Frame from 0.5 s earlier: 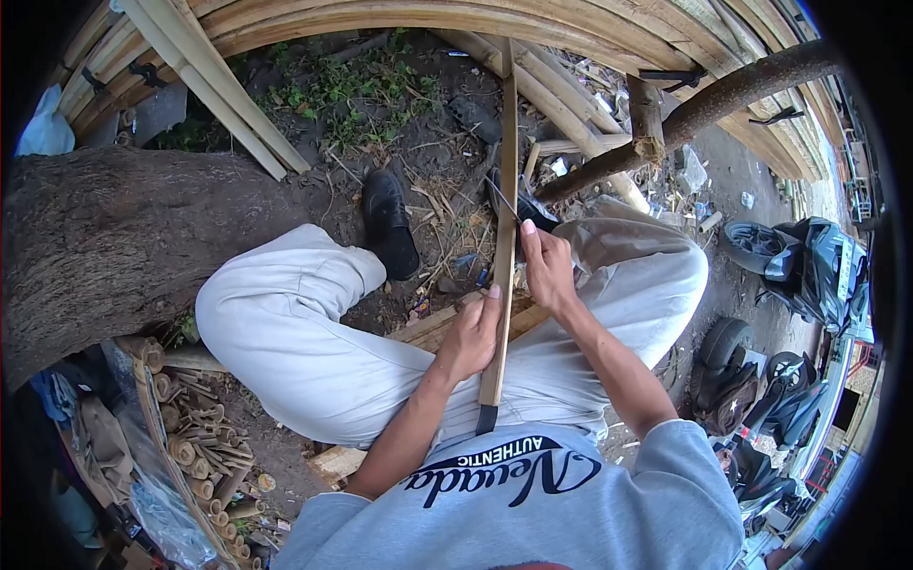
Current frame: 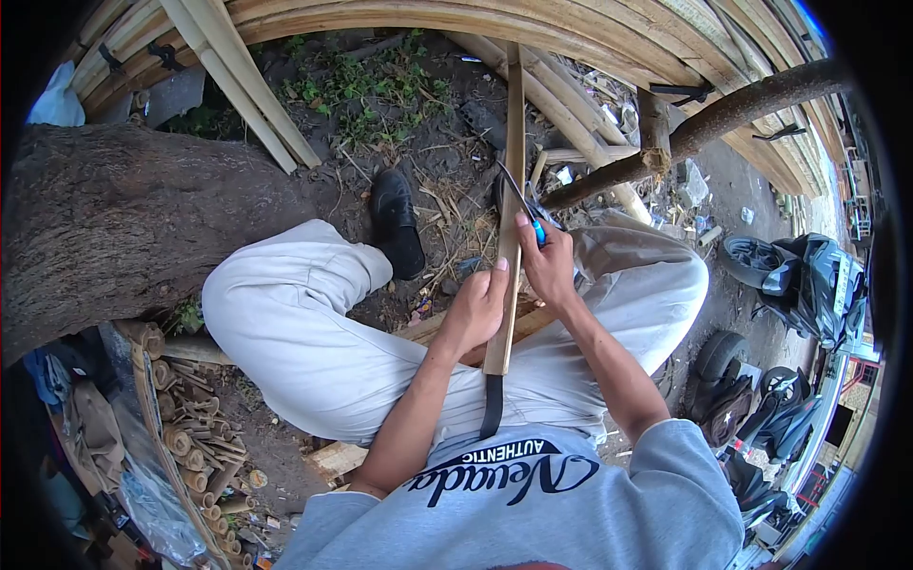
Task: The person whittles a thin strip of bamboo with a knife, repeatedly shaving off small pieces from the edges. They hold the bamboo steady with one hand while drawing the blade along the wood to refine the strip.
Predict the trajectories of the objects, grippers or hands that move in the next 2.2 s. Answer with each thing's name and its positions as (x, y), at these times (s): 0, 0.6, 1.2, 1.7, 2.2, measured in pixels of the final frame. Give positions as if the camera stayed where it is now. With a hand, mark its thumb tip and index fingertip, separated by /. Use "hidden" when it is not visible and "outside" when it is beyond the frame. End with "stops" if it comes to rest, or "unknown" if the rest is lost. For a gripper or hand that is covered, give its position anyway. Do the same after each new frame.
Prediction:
thin bamboo strip: (512, 208) (519, 189) (534, 186) (527, 186) (520, 187)
knife with blue handle: (529, 214) (549, 201) (535, 220) (543, 217) (531, 260)
left hand: (503, 259)/(496, 297) (502, 217)/(520, 249) (508, 231)/(506, 248) (506, 235)/(522, 262) (503, 243)/(518, 261)
right hand: (519, 219)/(528, 247) (556, 213)/(556, 243) (529, 233)/(532, 247) (557, 220)/(555, 248) (533, 270)/(548, 284)

